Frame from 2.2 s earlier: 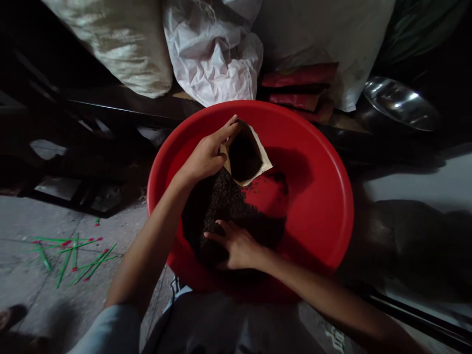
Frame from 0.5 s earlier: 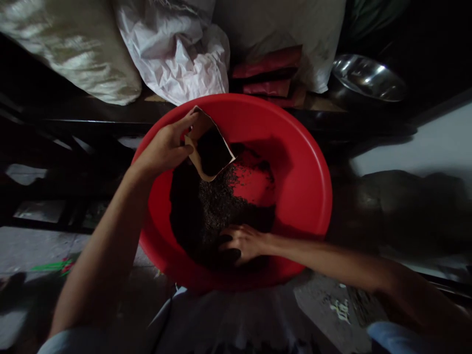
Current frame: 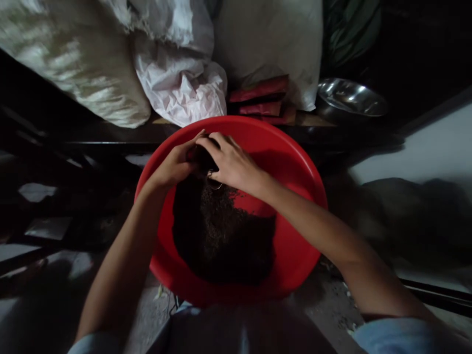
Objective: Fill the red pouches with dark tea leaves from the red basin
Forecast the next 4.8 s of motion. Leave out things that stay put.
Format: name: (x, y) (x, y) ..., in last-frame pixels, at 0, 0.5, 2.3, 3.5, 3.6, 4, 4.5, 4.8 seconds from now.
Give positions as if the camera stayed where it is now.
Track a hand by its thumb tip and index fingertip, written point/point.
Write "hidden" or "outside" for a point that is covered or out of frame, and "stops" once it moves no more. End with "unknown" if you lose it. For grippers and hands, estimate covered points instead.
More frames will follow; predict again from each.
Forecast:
red tea pouch: (208, 163) (221, 160) (222, 157) (233, 211) (236, 209) (247, 210) (236, 209) (232, 210)
left hand: (203, 166)/(212, 134) (209, 158)/(212, 128) (197, 147)/(200, 133) (192, 208)/(200, 193) (193, 211)/(208, 199) (233, 208)/(233, 200) (223, 211)/(228, 213) (218, 217)/(224, 220)
right hand: (208, 167)/(196, 143) (259, 152)/(251, 148) (249, 142)/(255, 159) (268, 199)/(263, 197) (268, 202)/(266, 198) (271, 204)/(266, 208) (250, 209)/(247, 213) (245, 214)/(243, 217)

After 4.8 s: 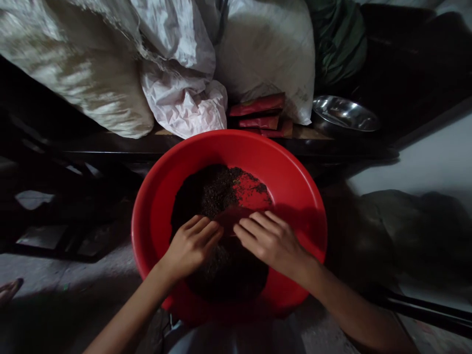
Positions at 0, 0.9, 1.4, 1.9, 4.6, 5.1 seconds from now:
red tea pouch: (258, 105) (258, 105) (258, 105) (258, 105) (258, 105) (250, 137)
left hand: (215, 232)/(222, 235) (198, 234)/(208, 236) (201, 242)/(212, 236) (207, 247)/(209, 254) unknown
right hand: (243, 229)/(240, 232) (253, 233)/(252, 235) (254, 236)/(257, 232) (219, 246)/(226, 255) (334, 169)/(329, 167) unknown

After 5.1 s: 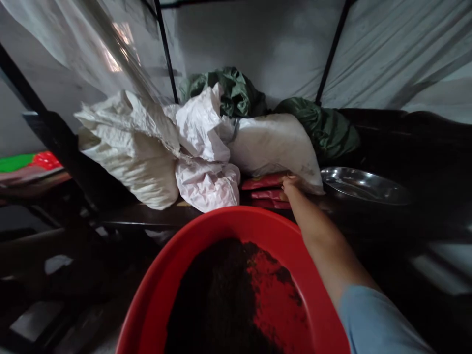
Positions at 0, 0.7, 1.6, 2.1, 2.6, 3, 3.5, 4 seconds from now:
red tea pouch: (263, 212) (248, 284) (201, 352) (198, 353) outside (219, 294) (222, 278) (211, 264)

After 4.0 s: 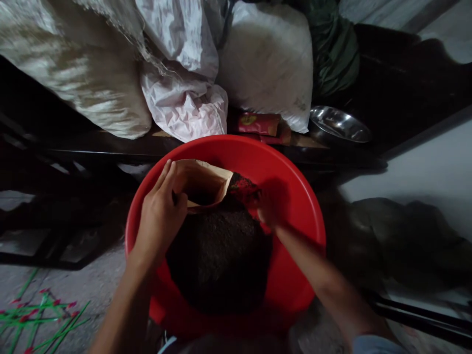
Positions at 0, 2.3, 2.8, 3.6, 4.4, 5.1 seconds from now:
red tea pouch: (204, 186) (204, 186) (210, 188) (215, 190) (235, 191) (224, 200)
left hand: (179, 193)/(179, 160) (180, 199)/(180, 163) (183, 200)/(190, 164) (200, 203)/(205, 171) (211, 210)/(210, 187) (197, 226)/(201, 207)

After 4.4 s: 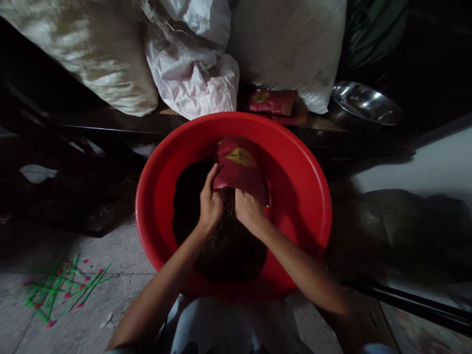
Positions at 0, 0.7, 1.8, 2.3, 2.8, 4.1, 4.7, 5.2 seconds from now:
red tea pouch: (240, 171) (228, 180) (228, 180) (231, 178) (229, 179) (240, 159) (237, 156) (237, 156)
left hand: (216, 187)/(215, 165) (202, 204)/(207, 186) (205, 202)/(211, 187) (209, 201)/(214, 188) (206, 201)/(213, 188) (217, 139)/(221, 141) (200, 178)/(198, 166) (205, 199)/(197, 193)
right hand: (235, 195)/(230, 189) (211, 278)/(201, 254) (220, 238)/(211, 236) (220, 234)/(213, 227) (221, 244)/(211, 241) unknown

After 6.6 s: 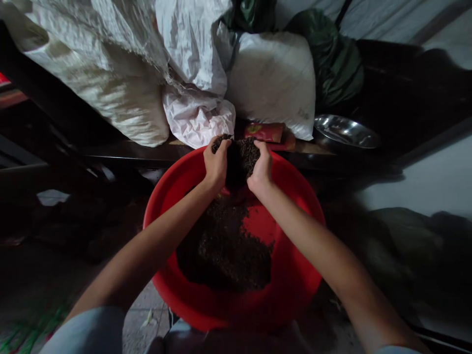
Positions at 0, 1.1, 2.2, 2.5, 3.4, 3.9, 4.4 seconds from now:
red tea pouch: (236, 191) (228, 196) (241, 157) stops
left hand: (227, 141)/(229, 140) (215, 172)/(221, 167) (202, 200)/(198, 194) (209, 207)/(205, 199) (219, 182)/(218, 178) (245, 105)/(246, 108) (237, 161)/(240, 160)
right hand: (257, 138)/(242, 138) (239, 191)/(232, 182) (251, 207)/(254, 200) (228, 221)/(231, 207) (226, 188)/(228, 178) (257, 109)/(255, 104) (240, 161)/(242, 161)

